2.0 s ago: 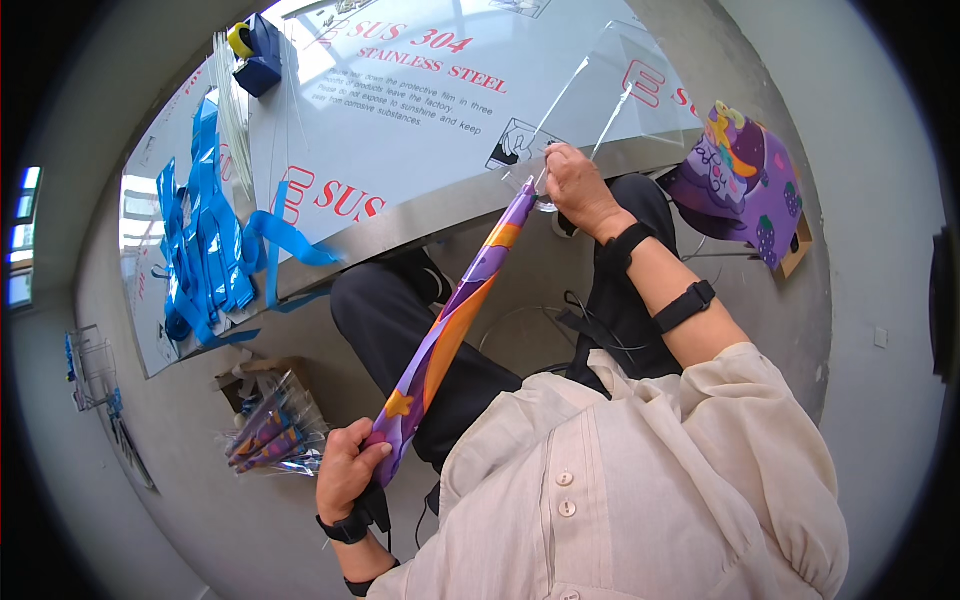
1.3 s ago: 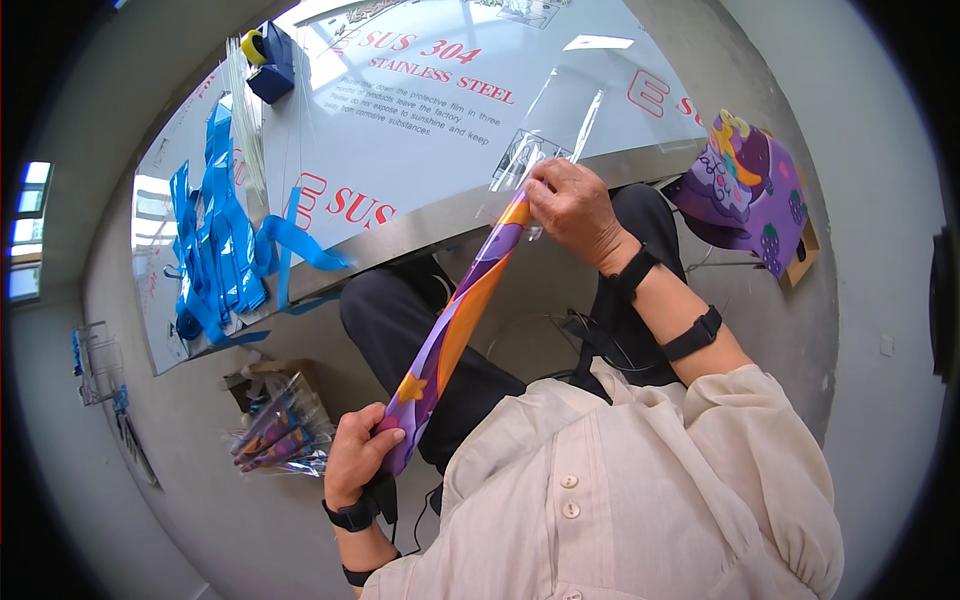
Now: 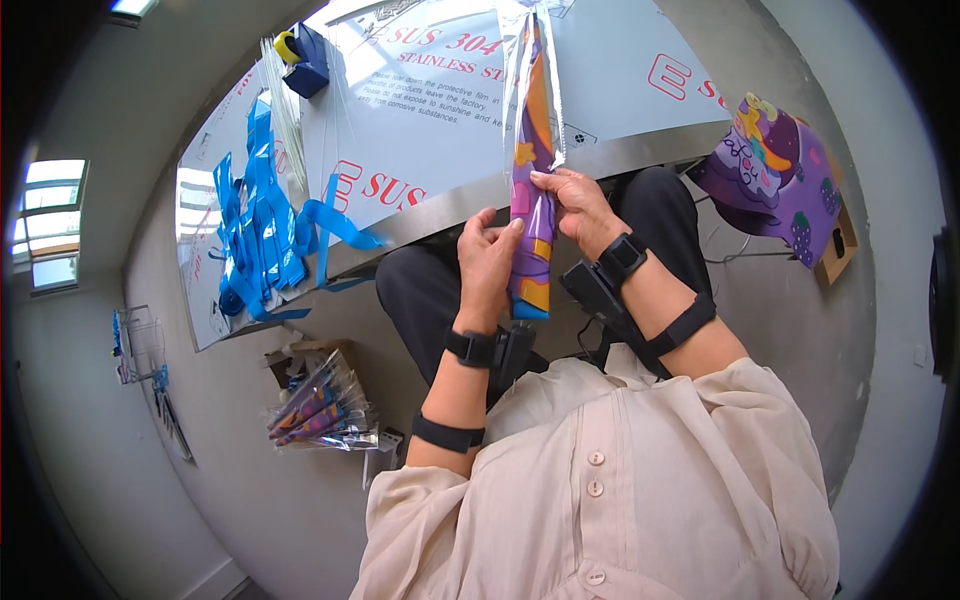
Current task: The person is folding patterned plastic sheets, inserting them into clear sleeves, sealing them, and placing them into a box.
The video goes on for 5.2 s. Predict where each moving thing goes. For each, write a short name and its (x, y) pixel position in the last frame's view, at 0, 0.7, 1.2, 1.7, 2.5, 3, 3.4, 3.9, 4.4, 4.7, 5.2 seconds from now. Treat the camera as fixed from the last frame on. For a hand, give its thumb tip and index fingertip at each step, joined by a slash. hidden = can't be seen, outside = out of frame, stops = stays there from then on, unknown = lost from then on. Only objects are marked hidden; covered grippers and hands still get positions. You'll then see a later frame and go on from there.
rolled purple patterned sheet: (533, 172) (518, 147) (492, 158) (483, 187) (416, 183) (427, 147) (435, 148) (427, 138) (432, 142) (436, 129) (425, 111)
clear plastic sleeve: (531, 105) (515, 119) (489, 136) (481, 162) (416, 183) (433, 157) (442, 161) (437, 158) (440, 154) (445, 142) (434, 123)
left hand: (516, 221)/(503, 213) (521, 244)/(528, 243) (525, 318)/(540, 317) (503, 339)/(513, 332) (477, 319)/(483, 314) (499, 282)/(500, 282) (509, 267)/(497, 266) (494, 277)/(474, 268) (503, 277)/(477, 230) (486, 232)/(481, 199) (480, 221)/(469, 183)
right hand: (528, 173)/(528, 172) (535, 213)/(520, 214) (517, 277)/(499, 277) (515, 279)/(509, 281) (496, 297)/(496, 300) (522, 286)/(523, 291) (514, 281)/(521, 284) (515, 280)/(520, 283) (522, 272)/(523, 274) (525, 251)/(518, 250) (511, 226)/(512, 227)

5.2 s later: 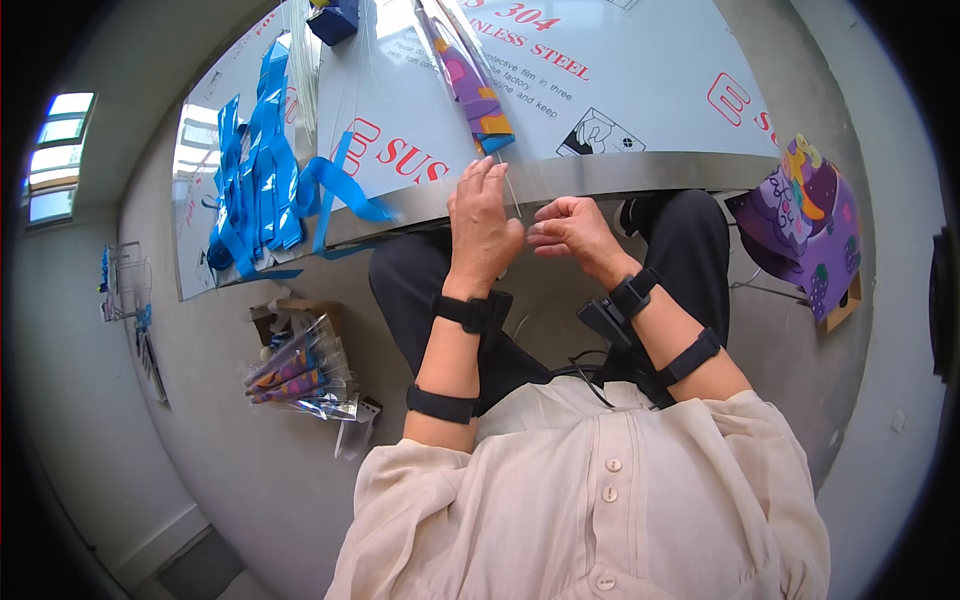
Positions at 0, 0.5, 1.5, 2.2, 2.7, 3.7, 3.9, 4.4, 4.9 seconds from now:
white adhesive backing strip: hidden hidden hidden hidden hidden (500, 204) (503, 199) (501, 208) (595, 190)
left hand: (505, 208)/(500, 166) (521, 217)/(507, 165) (505, 204)/(515, 184) (499, 194)/(494, 194) (485, 206)/(490, 193) (498, 200)/(507, 211) (497, 199)/(503, 207) (488, 202)/(492, 207) (486, 204)/(492, 210)
right hand: (536, 220)/(537, 220) (548, 220)/(544, 223) (552, 187)/(535, 171) (545, 177)/(553, 177) (539, 203)/(533, 201) (509, 214)/(516, 208) (514, 221)/(519, 215) (498, 211)/(499, 204) (626, 184)/(640, 184)

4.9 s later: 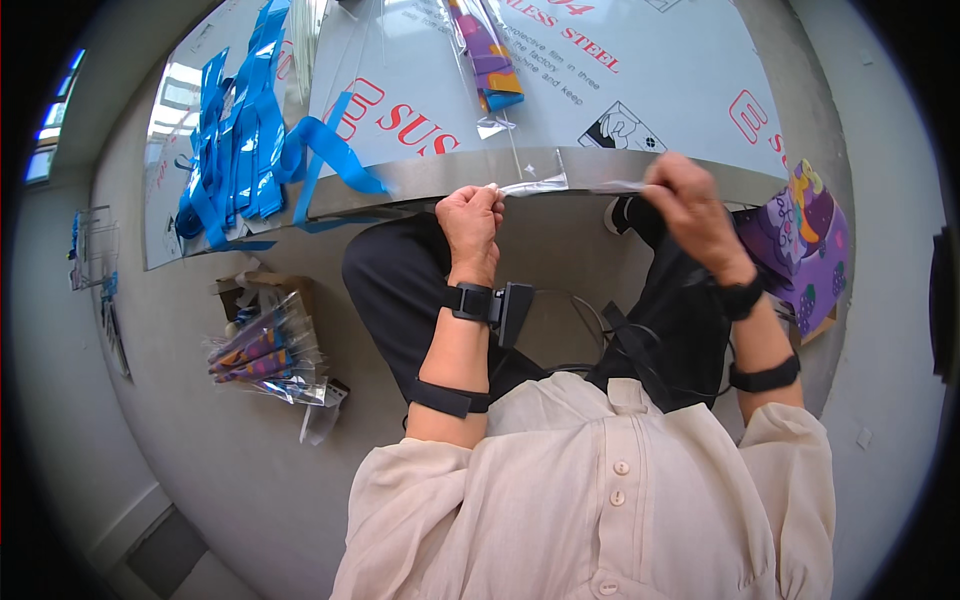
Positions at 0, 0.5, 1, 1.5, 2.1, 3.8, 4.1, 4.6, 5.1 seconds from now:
rolled purple patterned sheet: (482, 42) (488, 37) (484, 40) (490, 41) (488, 40) (485, 27) (484, 15) (226, 209) (251, 377)
clear plastic sleeve: (487, 60) (493, 55) (489, 56) (495, 57) (494, 55) (491, 41) (490, 29) (243, 226) (251, 377)
left hand: (493, 186)/(499, 193) (473, 201)/(499, 153) (491, 199)/(508, 164) (499, 186)/(503, 174) (499, 174)/(494, 183) (504, 208)/(494, 166) (489, 121)/(475, 122) (345, 229)/(342, 219) (293, 378)/(291, 378)
right hand: (651, 186)/(665, 188) (776, 270)/(785, 269) (592, 191)/(581, 173) (556, 187)/(548, 176) (551, 163)/(563, 167) (549, 192)/(565, 141) (528, 156)/(532, 139) (571, 215)/(561, 216) (640, 184)/(622, 177)

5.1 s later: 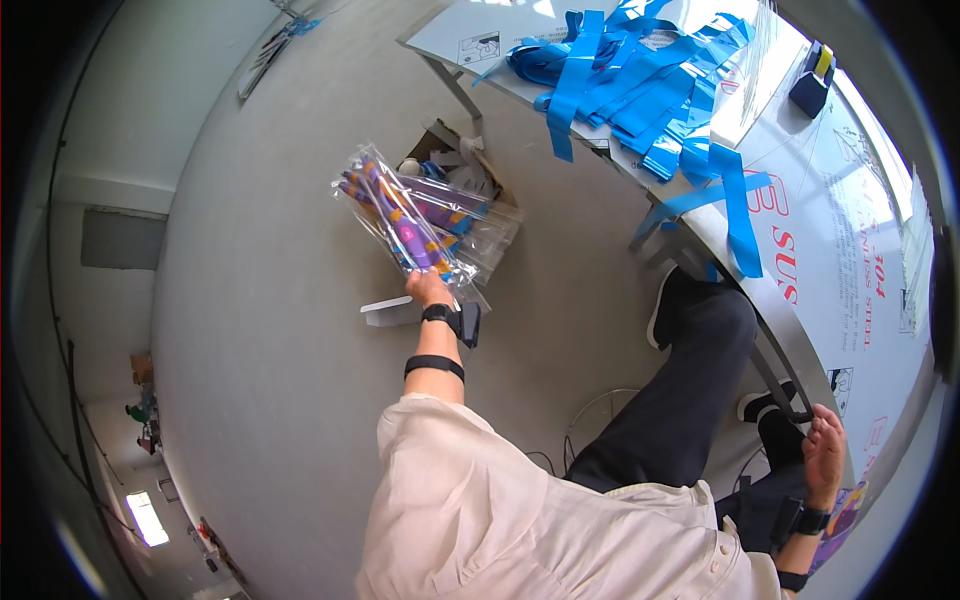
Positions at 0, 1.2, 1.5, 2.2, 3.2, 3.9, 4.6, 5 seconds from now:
clear plastic sleeve: (402, 222) hidden hidden hidden (423, 216) stops
purple cartoon-printed sheet: (843, 517) (825, 531) (822, 532) (868, 421) (839, 347) (835, 345) (836, 341) (843, 340)
left hand: (437, 264)/(435, 261) (790, 360)/(792, 358) (800, 451)/(801, 450) (860, 405)/(868, 394) (808, 372)/(844, 357) (815, 441)/(838, 436) (821, 458)/(835, 450) (851, 398)/(852, 398)
right hand: (826, 423)/(820, 409) (790, 552)/(789, 553) (794, 527)/(784, 531) (844, 500)/(842, 493) (849, 456)/(855, 456) (822, 485)/(817, 482) (836, 458)/(831, 462) (855, 458)/(849, 459)

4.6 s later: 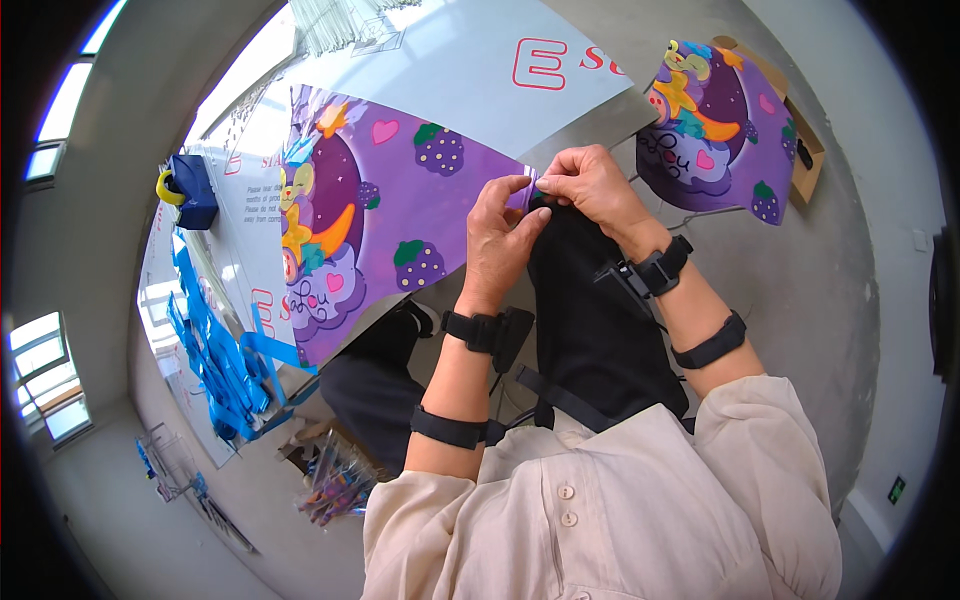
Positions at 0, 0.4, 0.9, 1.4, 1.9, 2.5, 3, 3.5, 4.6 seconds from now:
purple cartoon-printed sheet: (382, 207) (371, 209) (351, 217) (351, 217) (351, 217) (351, 217) (351, 217) (351, 217) hidden
cardboard box of scraps: (318, 450) (318, 450) (318, 450) (318, 450) (314, 461) (324, 455) (338, 455) (358, 456) (358, 456)
bunch of white paper strips: hidden hidden hidden (304, 462) (304, 462) (304, 462) (304, 462) (341, 459) (333, 436)
left hand: (538, 209)/(529, 183) (433, 187)/(438, 179) (349, 292)/(355, 292) (279, 474)/(280, 469) (334, 438)/(326, 442) (351, 435)/(352, 442) (379, 450)/(384, 450) (377, 439)/(383, 439) (365, 427)/(364, 428)
right hand: (538, 182)/(546, 191) (529, 153)/(533, 164) (481, 229)/(488, 234) (405, 335)/(415, 335) (408, 398)/(412, 397) (413, 387)/(417, 385) (429, 378)/(433, 375) stops

